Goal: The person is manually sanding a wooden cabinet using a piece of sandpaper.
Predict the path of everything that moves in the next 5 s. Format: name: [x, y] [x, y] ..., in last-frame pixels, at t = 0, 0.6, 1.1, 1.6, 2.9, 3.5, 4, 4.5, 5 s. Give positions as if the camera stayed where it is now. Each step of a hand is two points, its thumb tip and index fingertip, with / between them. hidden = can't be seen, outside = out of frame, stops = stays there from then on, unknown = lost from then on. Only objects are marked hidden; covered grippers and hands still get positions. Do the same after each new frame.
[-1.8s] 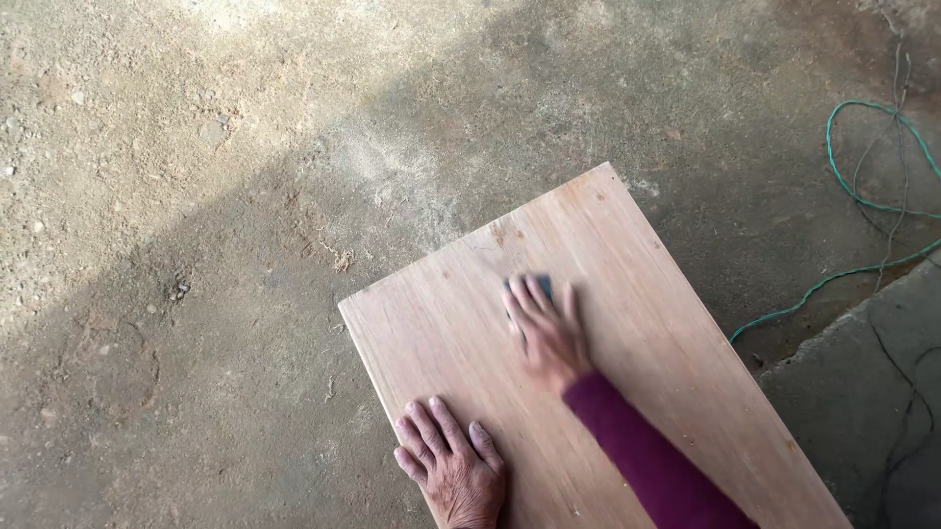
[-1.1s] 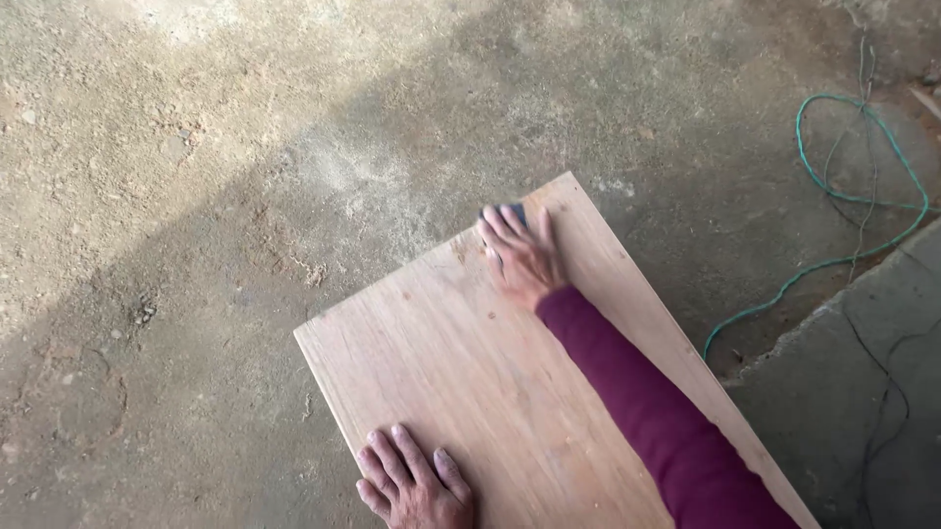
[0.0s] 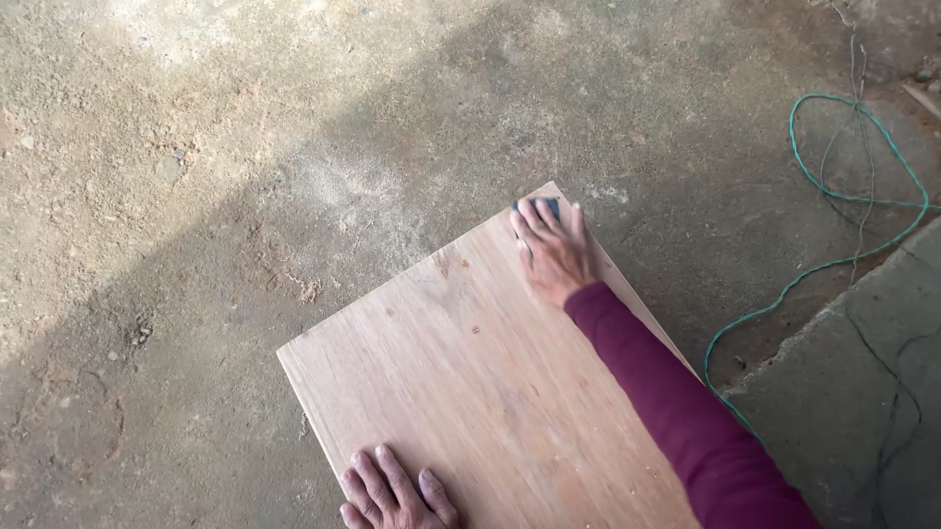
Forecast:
grey piece of sandpaper: [540, 213] [554, 190] [559, 193] hidden [549, 214] [532, 204] [528, 215] [545, 246] outside
right hand: [523, 247]/[516, 213] [537, 216]/[533, 186] [552, 216]/[551, 187] [658, 370]/[656, 331] [527, 241]/[524, 209] [514, 228]/[506, 198] [506, 243]/[501, 212] [525, 277]/[518, 244] outside/[701, 524]

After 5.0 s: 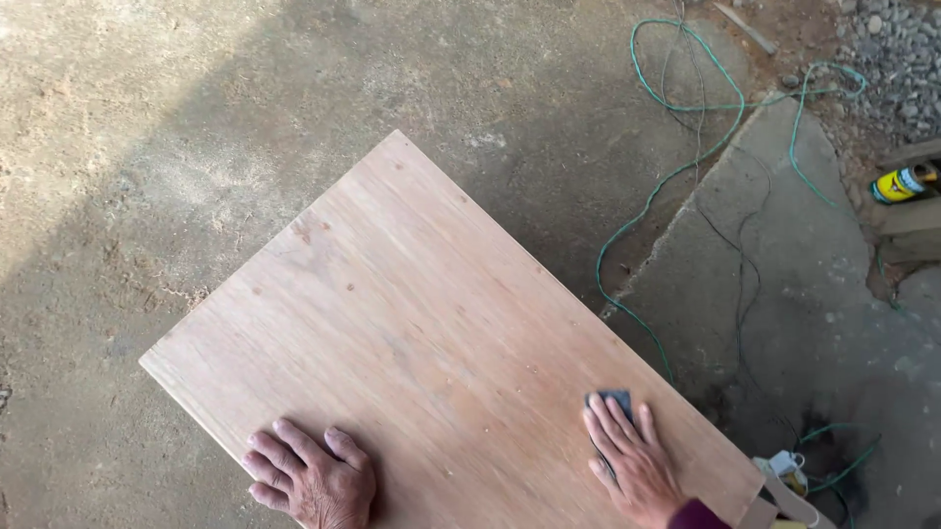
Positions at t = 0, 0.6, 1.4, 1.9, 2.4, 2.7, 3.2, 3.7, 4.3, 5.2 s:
grey piece of sandpaper: [612, 411] [664, 416] [510, 243] [434, 261] [369, 215] [364, 253] [380, 288] outside outside [497, 507]
left hand: [333, 428]/[274, 421] [331, 430]/[270, 424] [331, 430]/[271, 426] [338, 430]/[279, 410] [344, 423]/[282, 405] [342, 424]/[283, 406] [342, 421]/[285, 400] [372, 456]/[321, 427] outside/[450, 521] [508, 524]/[495, 484]
right hand: [590, 454]/[587, 403] [647, 449]/[637, 410] [485, 276]/[484, 237] [425, 300]/[409, 265] [362, 247]/[341, 219] [362, 291]/[340, 262] [379, 329]/[357, 296] outside outside/[565, 486] [630, 410]/[663, 365]

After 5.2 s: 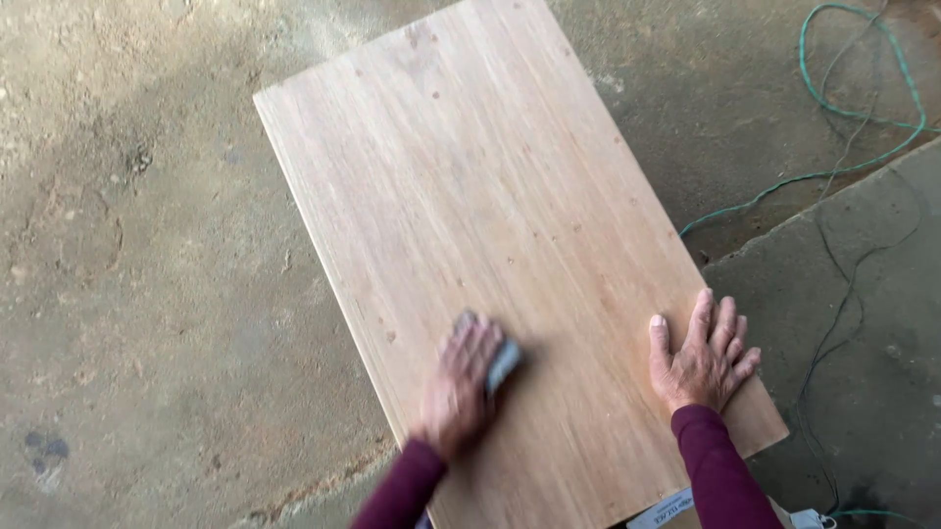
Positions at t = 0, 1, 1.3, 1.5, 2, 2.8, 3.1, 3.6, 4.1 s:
grey piece of sandpaper: [490, 354] [550, 377] [510, 202] [548, 321] [522, 245] [486, 471] [391, 263] [393, 312] [435, 388]
left hand: [493, 377]/[496, 330] [538, 392]/[560, 356] [518, 232]/[529, 192] [535, 338]/[557, 297] [534, 285]/[530, 226] [482, 506]/[489, 447] [405, 279]/[392, 246] [404, 327]/[398, 289] [443, 422]/[445, 364]
right hand: [656, 320]/[710, 291] [660, 325]/[705, 295] [662, 325]/[705, 295] [661, 328]/[705, 297] [663, 321]/[709, 293] [668, 321]/[712, 292] stops

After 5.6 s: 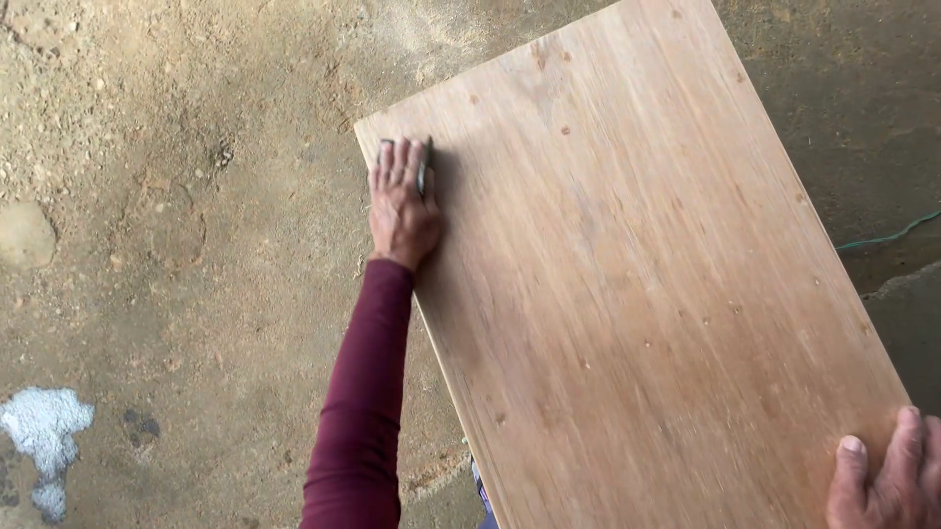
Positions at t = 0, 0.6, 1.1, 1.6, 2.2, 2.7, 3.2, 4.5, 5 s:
grey piece of sandpaper: [413, 162] [383, 120] [379, 158] [457, 304] [467, 322] [478, 357] [454, 283] [441, 216] [464, 334]
left hand: [426, 171]/[415, 140] [397, 151]/[379, 125] [393, 194]/[364, 152] [467, 342]/[429, 294] [478, 362]/[441, 318] [482, 375]/[446, 333] [448, 299]/[427, 248] [447, 234]/[408, 194] [471, 346]/[434, 299]

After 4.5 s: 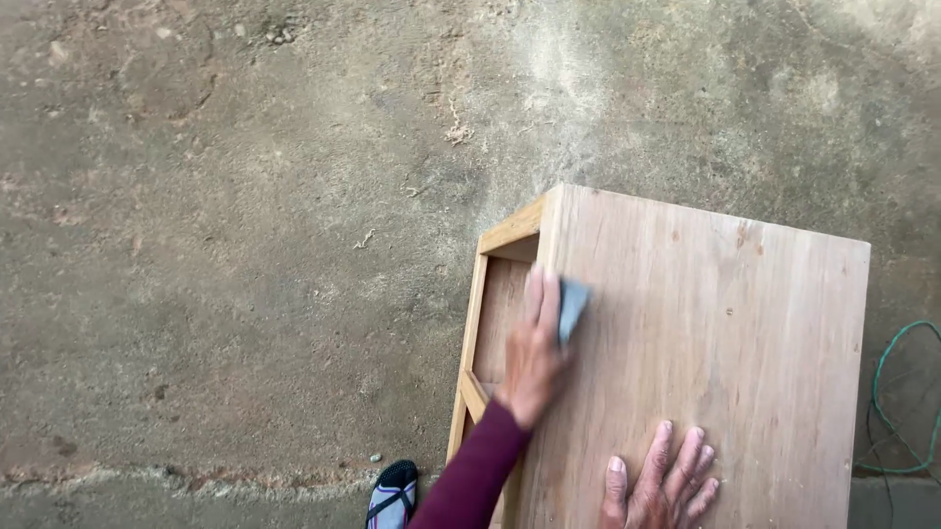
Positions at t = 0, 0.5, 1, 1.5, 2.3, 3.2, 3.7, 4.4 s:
grey piece of sandpaper: [566, 307] [540, 436] [549, 428] [556, 270] outside outside outside outside
left hand: [556, 323]/[549, 269] [531, 445]/[530, 390] [542, 415]/[537, 365] [548, 289]/[556, 236] outside outside outside outside
right hand: [610, 458]/[669, 427] [607, 458]/[664, 427] [606, 454]/[663, 421] [606, 453]/[665, 419] [598, 467]/[647, 426] [593, 436]/[627, 388] stops

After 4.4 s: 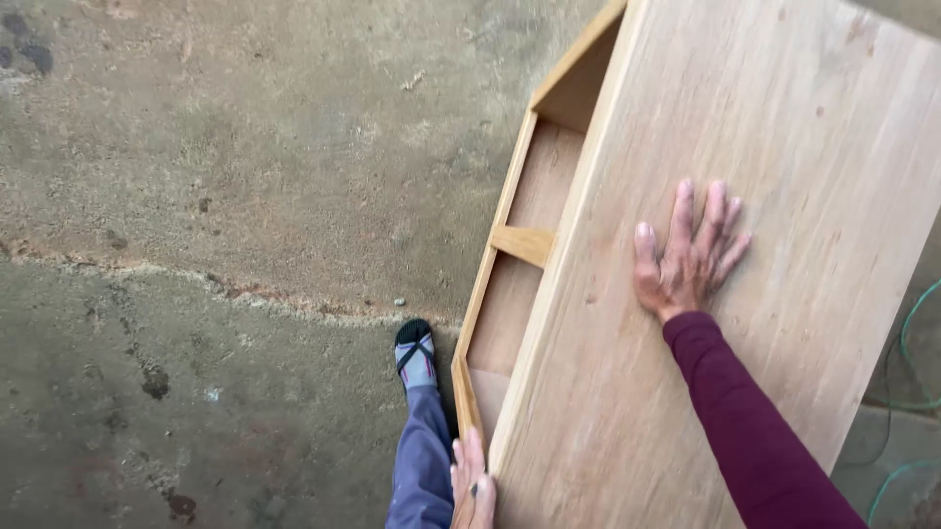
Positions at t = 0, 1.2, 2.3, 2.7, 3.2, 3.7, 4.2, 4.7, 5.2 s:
grey piece of sandpaper: [475, 488] [486, 481] [487, 456] [549, 292] [539, 287] [540, 353] [513, 429] [547, 359] [600, 153]
left hand: [492, 465]/[479, 422] [503, 460]/[485, 410] [493, 448]/[484, 399] [555, 310]/[543, 260] [548, 320]/[536, 272] [546, 370]/[529, 315] [527, 429]/[507, 371] [565, 353]/[545, 298] [620, 145]/[594, 102]
right hand: [641, 235]/[688, 190] [646, 343]/[697, 305] [642, 343]/[691, 307] [640, 344]/[694, 306] [645, 343]/[699, 307] [645, 341]/[698, 305] [673, 245]/[736, 206] [683, 176]/[750, 135] [681, 184]/[744, 142]

